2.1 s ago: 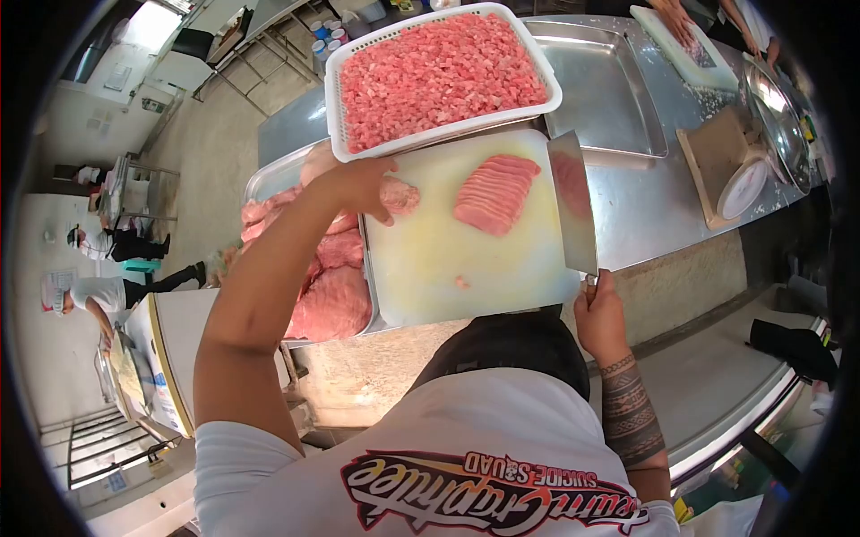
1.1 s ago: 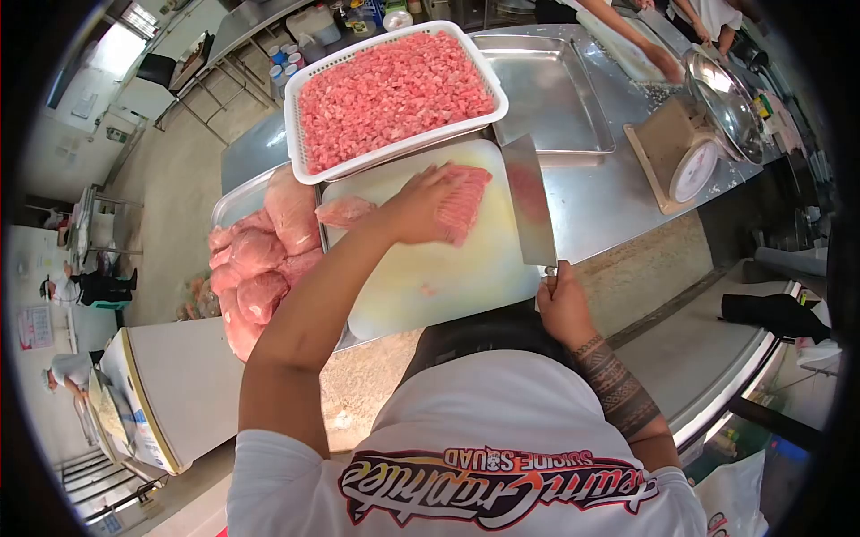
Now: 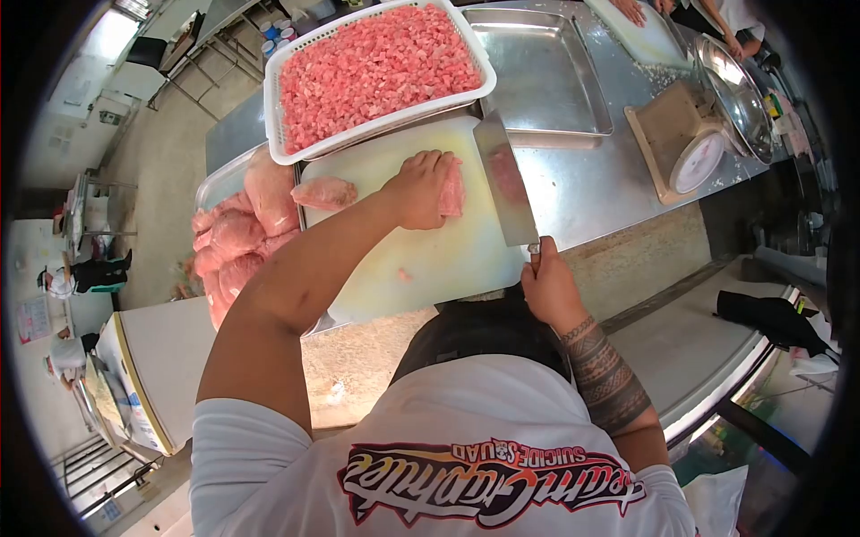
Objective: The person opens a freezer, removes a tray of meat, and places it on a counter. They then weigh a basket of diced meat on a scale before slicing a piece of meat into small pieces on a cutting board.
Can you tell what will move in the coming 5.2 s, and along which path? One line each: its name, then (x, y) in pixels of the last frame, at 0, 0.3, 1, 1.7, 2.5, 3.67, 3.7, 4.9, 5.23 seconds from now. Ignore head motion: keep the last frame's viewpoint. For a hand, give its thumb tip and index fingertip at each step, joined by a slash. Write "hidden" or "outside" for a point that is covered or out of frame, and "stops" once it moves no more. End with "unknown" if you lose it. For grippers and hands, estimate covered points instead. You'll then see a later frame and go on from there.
steel cleaver: (507, 181) (500, 184) (476, 205) (512, 193) (518, 200) (518, 193) (518, 194) (473, 207) (477, 208)
sliced slab of pink meat: (442, 187) (442, 223) (448, 221) (440, 199) (440, 199) (449, 195) (448, 194) (440, 207) (444, 215)
tiny meat scrap: (403, 275) hidden hidden (409, 293) hidden hidden hidden hidden hidden
left hand: (440, 214)/(449, 154) (452, 255)/(452, 192) (434, 242)/(455, 216) (412, 296)/(402, 278) (374, 178)/(361, 151) (435, 206)/(449, 175) (433, 207)/(446, 174) (447, 224)/(408, 198) (447, 234)/(413, 199)
right hand: (528, 267)/(540, 249) (529, 270)/(539, 250) (543, 260)/(546, 244) (567, 253)/(565, 240) (570, 263)/(572, 249) (561, 270)/(564, 252) (560, 270)/(564, 252) (548, 260)/(542, 241) (555, 256)/(548, 236)

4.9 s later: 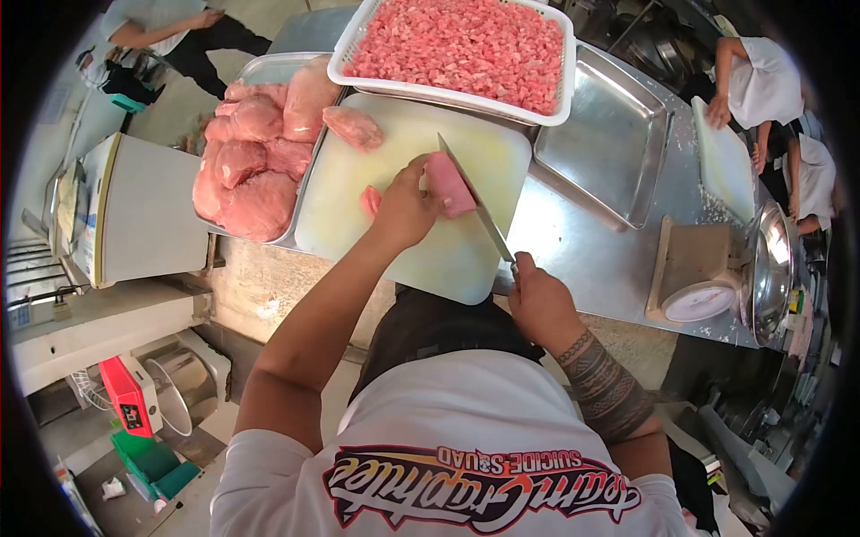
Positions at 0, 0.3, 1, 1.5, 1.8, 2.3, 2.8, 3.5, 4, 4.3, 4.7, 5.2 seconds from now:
steel cleaver: (478, 203) (481, 206) (482, 203) (446, 174) (442, 171) (461, 184) (434, 170) (457, 193) (435, 177) (432, 163) (457, 207) (442, 191)
sliced slab of pink meat: (449, 185) (448, 194) (451, 203) (449, 200) (453, 196) (456, 190) (460, 186) (466, 181) stops
left hand: (446, 203)/(426, 161) (440, 212)/(429, 164) (440, 216)/(436, 177) (440, 212)/(431, 177) (443, 213)/(434, 176) (439, 211)/(428, 175) (441, 213)/(427, 176) (440, 212)/(426, 173) (441, 211)/(424, 177) stops
right hand: (518, 289)/(522, 269) (526, 289)/(530, 269) (535, 301)/(541, 286) (497, 258)/(498, 250) (488, 248)/(491, 239) (520, 281)/(521, 270) (477, 243)/(479, 238) (518, 294)/(518, 280) (479, 253)/(481, 245) (476, 239)/(480, 229) (512, 305)/(514, 297) (492, 282)/(493, 275)

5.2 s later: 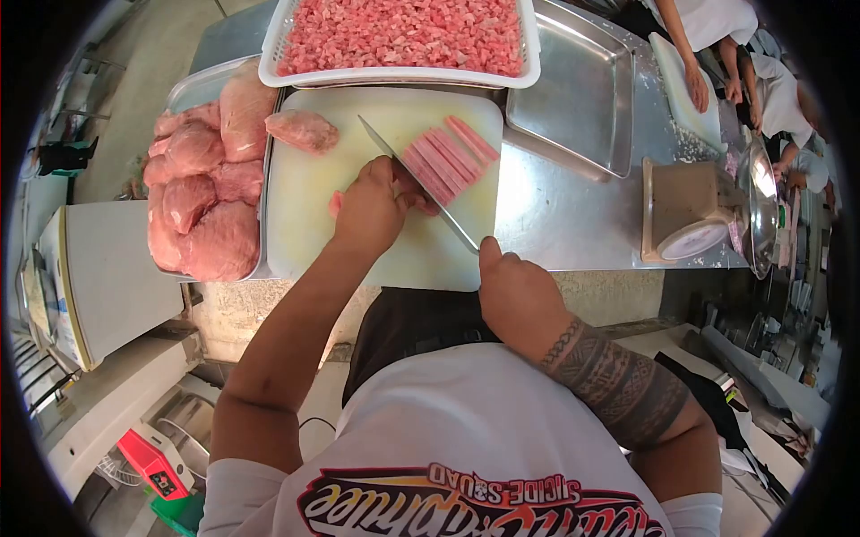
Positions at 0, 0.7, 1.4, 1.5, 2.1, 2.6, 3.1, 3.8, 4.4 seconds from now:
steel cleaver: (419, 185) (405, 163) (532, 237) (527, 232) (514, 174) (499, 164) (491, 162) stops
sliced slab of pink meat: (443, 164) (442, 161) (451, 161) (455, 158) (431, 162) (418, 184) stops
narrow end slices of meat: (336, 204) (336, 204) (336, 204) (336, 204) (336, 204) (361, 226) (346, 227) (327, 219) (334, 229)
left hand: (416, 196)/(394, 175) (410, 196)/(390, 167) (402, 187)/(485, 145) (409, 185)/(486, 139) (442, 193)/(408, 136) (401, 226)/(329, 205) (357, 236)/(313, 212) (353, 241)/(325, 199) (352, 236)/(309, 216)
right hand: (496, 274)/(495, 266) (468, 242)/(469, 225) (528, 332)/(541, 328) (523, 328)/(536, 325) (532, 273)/(543, 262) (550, 243)/(554, 227) (548, 235)/(553, 215) (543, 238)/(547, 218) (543, 239)/(548, 221)

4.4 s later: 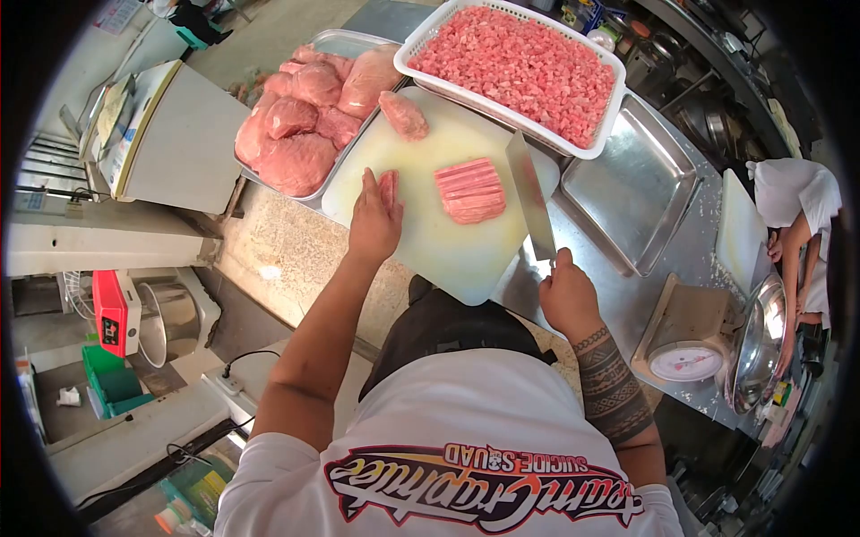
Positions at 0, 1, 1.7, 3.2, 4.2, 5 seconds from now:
steel cleaver: (531, 197) (504, 194) (497, 189) (481, 188) (466, 164) (466, 174)
left hand: (400, 205)/(377, 172) (487, 218)/(466, 157) (477, 192)/(471, 170) (460, 191)/(460, 173) (458, 187)/(457, 173) (444, 192)/(448, 177)
right hand: (548, 281)/(559, 267) (529, 282)/(537, 268) (536, 278)/(540, 263) (522, 270)/(526, 257) (504, 234)/(509, 219) (509, 256)/(512, 242)

